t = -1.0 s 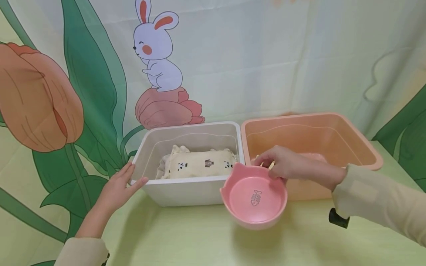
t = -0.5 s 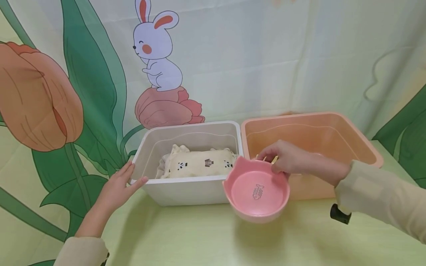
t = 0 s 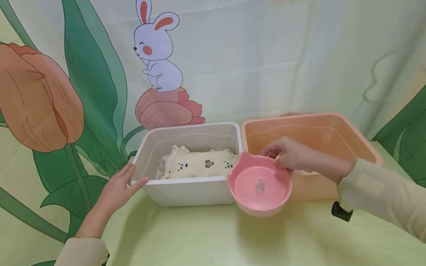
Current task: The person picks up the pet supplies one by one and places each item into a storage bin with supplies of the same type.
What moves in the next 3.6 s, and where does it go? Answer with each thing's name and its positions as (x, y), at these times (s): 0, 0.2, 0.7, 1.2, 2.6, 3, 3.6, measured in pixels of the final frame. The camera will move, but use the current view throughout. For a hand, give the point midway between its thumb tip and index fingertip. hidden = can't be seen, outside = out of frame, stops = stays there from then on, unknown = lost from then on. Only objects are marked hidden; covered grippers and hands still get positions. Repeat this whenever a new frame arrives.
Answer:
pink cat-ear pet bowl: (260, 185) (261, 183) (263, 179) (265, 174) (268, 164) (269, 160) (271, 155)
right hand: (257, 160) (258, 158) (261, 154) (263, 151) (264, 142) (264, 139) (265, 135)

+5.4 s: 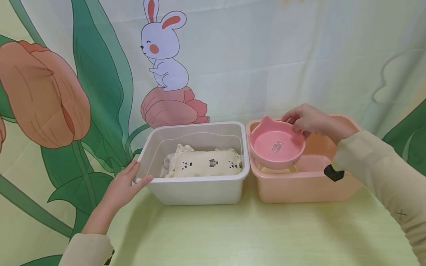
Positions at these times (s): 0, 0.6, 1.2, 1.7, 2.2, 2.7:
pink cat-ear pet bowl: (278, 144) (280, 143) (282, 141) (286, 142) (290, 142) hidden
right hand: (273, 127) (275, 126) (277, 125) (281, 126) (285, 127) unknown

